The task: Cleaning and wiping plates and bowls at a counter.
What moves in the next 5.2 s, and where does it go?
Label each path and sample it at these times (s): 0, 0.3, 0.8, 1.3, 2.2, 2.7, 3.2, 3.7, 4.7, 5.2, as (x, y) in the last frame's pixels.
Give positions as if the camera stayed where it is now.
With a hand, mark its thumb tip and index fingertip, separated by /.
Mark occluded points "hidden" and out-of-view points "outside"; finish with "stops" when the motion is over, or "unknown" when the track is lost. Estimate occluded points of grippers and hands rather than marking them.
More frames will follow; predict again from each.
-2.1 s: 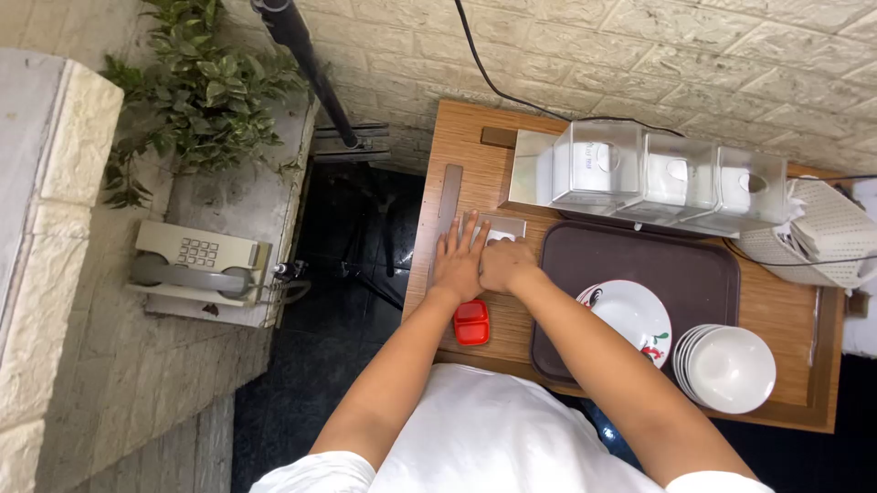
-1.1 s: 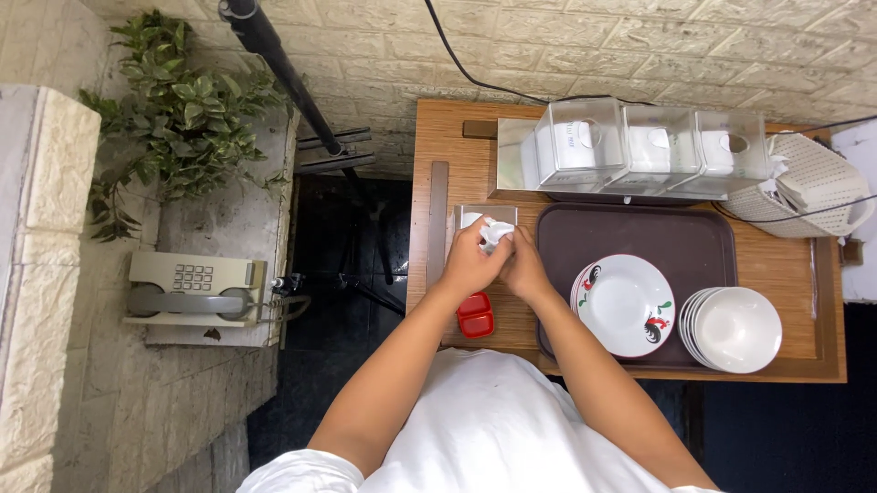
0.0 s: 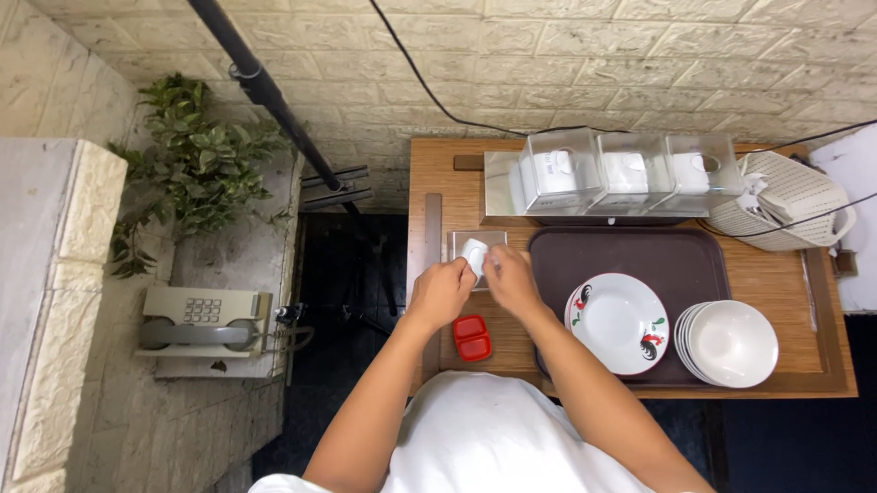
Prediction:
white plate with rooster pattern: (618, 323) (618, 323) (618, 323) (621, 316) (613, 315) (591, 291) (596, 282) (581, 271) (591, 273) (594, 273)
white paper tissue: (471, 257) (489, 263) (617, 301) (589, 336) (622, 308) (627, 316) hidden hidden (595, 304) (603, 283)
left hand: (473, 269)/(467, 275) (483, 268)/(491, 261) (567, 299)/(552, 282) (568, 321)/(555, 321) (577, 322)/(570, 318) (530, 284)/(541, 278) (536, 277)/(544, 255) (519, 268)/(531, 251) (523, 267)/(542, 255) (527, 264)/(542, 249)
right hand: (480, 258)/(485, 260) (495, 279)/(503, 240) (619, 318)/(622, 308) (592, 351)/(589, 317) (629, 323)/(617, 309) (604, 364)/(579, 323) (578, 326)/(602, 270) (589, 355)/(572, 307) (591, 351)/(568, 300) (586, 288)/(609, 238)

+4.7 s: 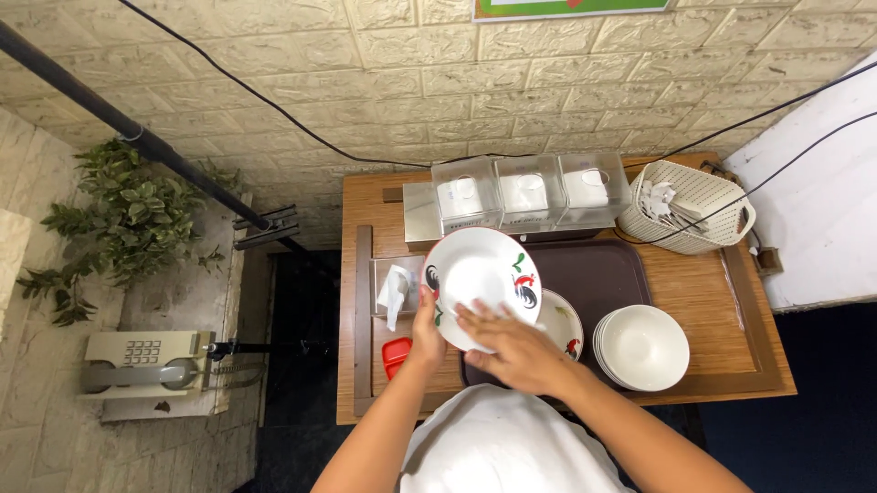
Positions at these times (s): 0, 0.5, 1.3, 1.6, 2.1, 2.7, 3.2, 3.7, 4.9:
white plate with rooster pattern: (481, 285) (481, 284) (488, 284) (485, 284) (485, 279) (482, 272) (489, 283) (467, 260) (499, 285)
white paper tissue: (473, 312) (483, 292) (498, 262) hidden hidden hidden hidden (555, 306) (512, 262)
left hand: (422, 284)/(448, 272) (421, 281)/(446, 266) (428, 295)/(446, 275) (420, 289)/(447, 271) (431, 283)/(448, 260) (423, 280)/(435, 257) (436, 285)/(452, 262) (404, 278)/(430, 259) (458, 274)/(486, 271)
right hand: (464, 357)/(454, 311) (469, 298)/(492, 251) (465, 317)/(487, 273) (467, 347)/(458, 307) (488, 296)/(514, 251) (471, 336)/(459, 302) (493, 281)/(501, 241) (551, 280)/(535, 273) (520, 270)/(515, 244)

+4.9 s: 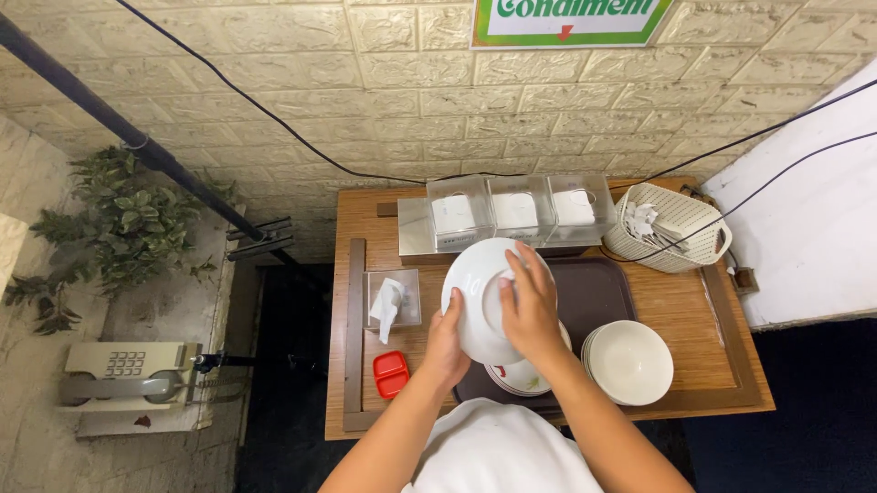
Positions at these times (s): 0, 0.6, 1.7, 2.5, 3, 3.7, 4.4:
white plate with rooster pattern: (493, 300) (484, 297) (493, 295) (499, 292) (500, 322) (488, 305) (478, 308)
white paper tissue: (506, 278) (495, 291) hidden (550, 245) (536, 253) (520, 261) hidden
left hand: (453, 289)/(480, 286) (435, 286)/(463, 278) (445, 284)/(468, 281) (444, 277)/(476, 272) (449, 292)/(483, 292) (426, 293)/(453, 280) (421, 297)/(455, 286)
right hand: (514, 285)/(509, 260) (517, 297)/(500, 283) (599, 223)/(595, 215) (563, 240)/(560, 232) (483, 285)/(480, 259) (529, 273)/(532, 240) (481, 314)/(489, 274)

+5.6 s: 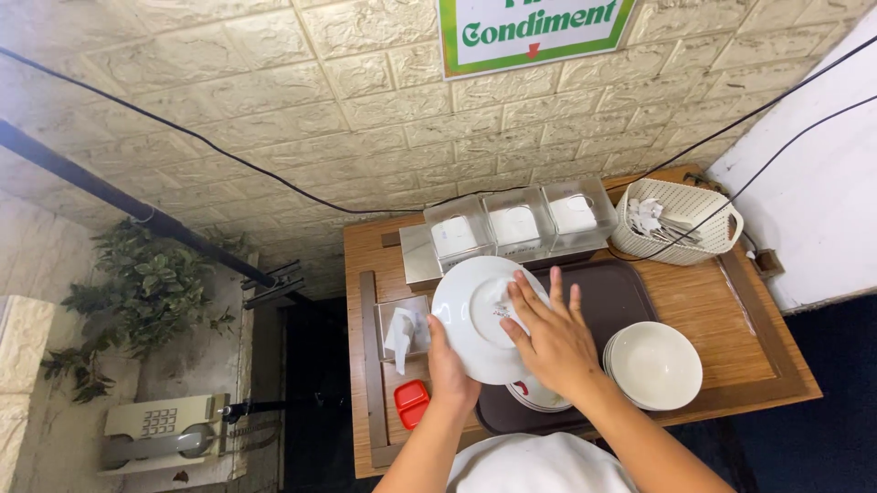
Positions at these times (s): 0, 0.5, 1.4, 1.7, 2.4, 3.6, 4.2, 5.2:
white plate with rooster pattern: (492, 319) (517, 333) (497, 301) (499, 317) (493, 316) (501, 325) (511, 328) (509, 322)
white paper tissue: hidden (503, 265) (491, 356) (534, 270) (527, 289) (540, 285) (556, 286) (511, 315)
left hand: (431, 316)/(461, 300) (462, 319)/(499, 319) (429, 305)/(462, 285) (431, 313)/(463, 293) (426, 314)/(459, 293) (438, 313)/(476, 296) (442, 316)/(487, 302) (434, 311)/(474, 295)
right hand: (496, 339)/(506, 291) (511, 296)/(514, 265) (512, 374)/(501, 344) (544, 305)/(542, 270) (525, 339)/(529, 299) (545, 320)/(544, 297) (558, 298)/(561, 284) (557, 300)/(556, 268)

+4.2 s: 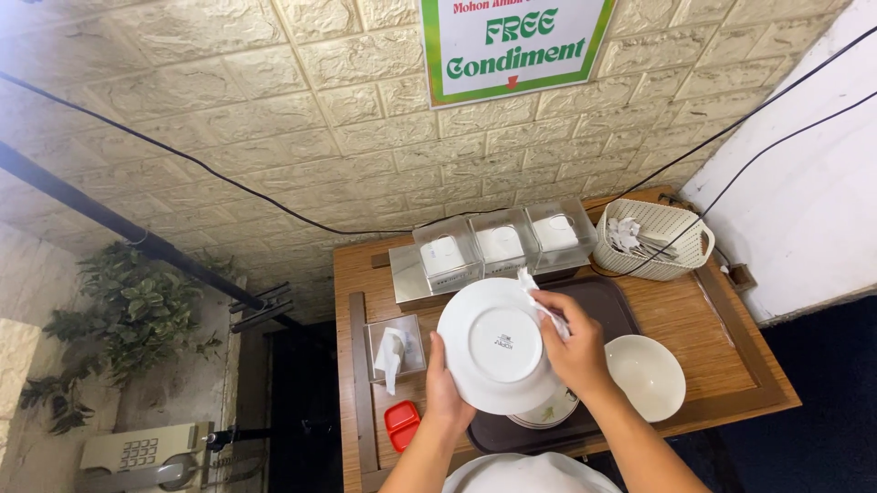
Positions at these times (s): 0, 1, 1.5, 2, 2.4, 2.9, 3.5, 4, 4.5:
white plate with rooster pattern: (499, 345) (496, 339) (493, 324) (481, 328) (490, 344) (487, 348) (463, 358) (449, 365) (449, 370)
white paper tissue: (540, 301) (498, 331) (476, 346) (514, 293) (507, 335) (513, 320) (488, 356) (467, 385) (472, 387)
left hand: (431, 334)/(474, 319) (422, 329)/(462, 313) (446, 325)/(480, 319) (419, 337)/(459, 316) (428, 348)/(468, 327) (430, 352)/(470, 334) (402, 365)/(442, 347) (396, 374)/(434, 357) (394, 376)/(431, 359)
right hand: (543, 314)/(545, 299) (542, 315)/(540, 285) (489, 397)/(474, 365) (489, 360)/(501, 313) (508, 357)/(503, 326) (506, 364)/(497, 341) (454, 430)/(449, 384) (444, 425)/(460, 383) (441, 435)/(445, 390)

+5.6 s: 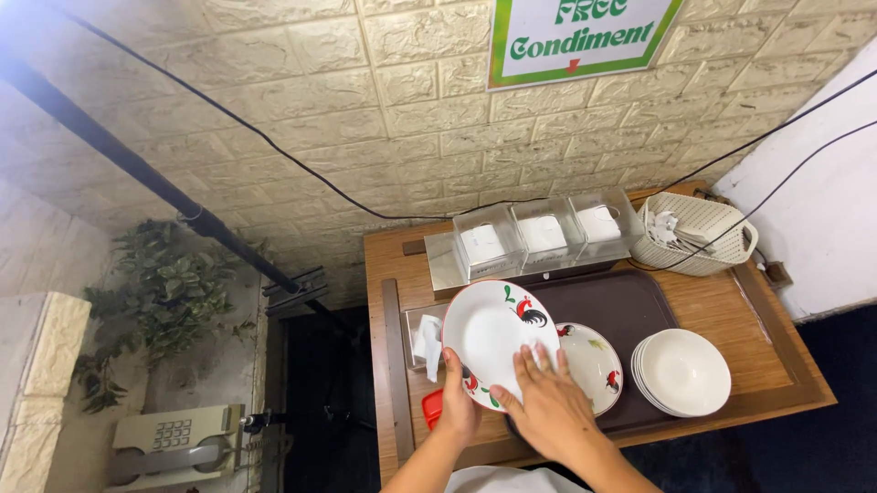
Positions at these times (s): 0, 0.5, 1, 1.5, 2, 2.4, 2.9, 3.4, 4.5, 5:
white plate with rooster pattern: (500, 345) (500, 348) (489, 358) (496, 361) (472, 354) (491, 365) (486, 348) (473, 350) (462, 352) (489, 369)
white paper tissue: (540, 355) (533, 325) (517, 373) (495, 360) (513, 358) (524, 310) (452, 386) (503, 341) (492, 377) (496, 307)
left hand: (445, 353)/(476, 336) (444, 352)/(476, 333) (428, 362)/(461, 343) (433, 369)/(469, 348) (414, 363)/(448, 342) (429, 371)/(467, 351) (417, 359)/(466, 342) (407, 368)/(445, 339) (403, 372)/(440, 345) (429, 380)/(464, 357)
right hand: (496, 385)/(522, 346) (492, 372)/(513, 331) (504, 385)/(494, 365) (478, 395)/(481, 356) (492, 407)/(490, 380) (476, 375)/(484, 328) (468, 411)/(453, 373) (497, 384)/(492, 355) (475, 405)/(494, 357) (470, 355)/(493, 303)

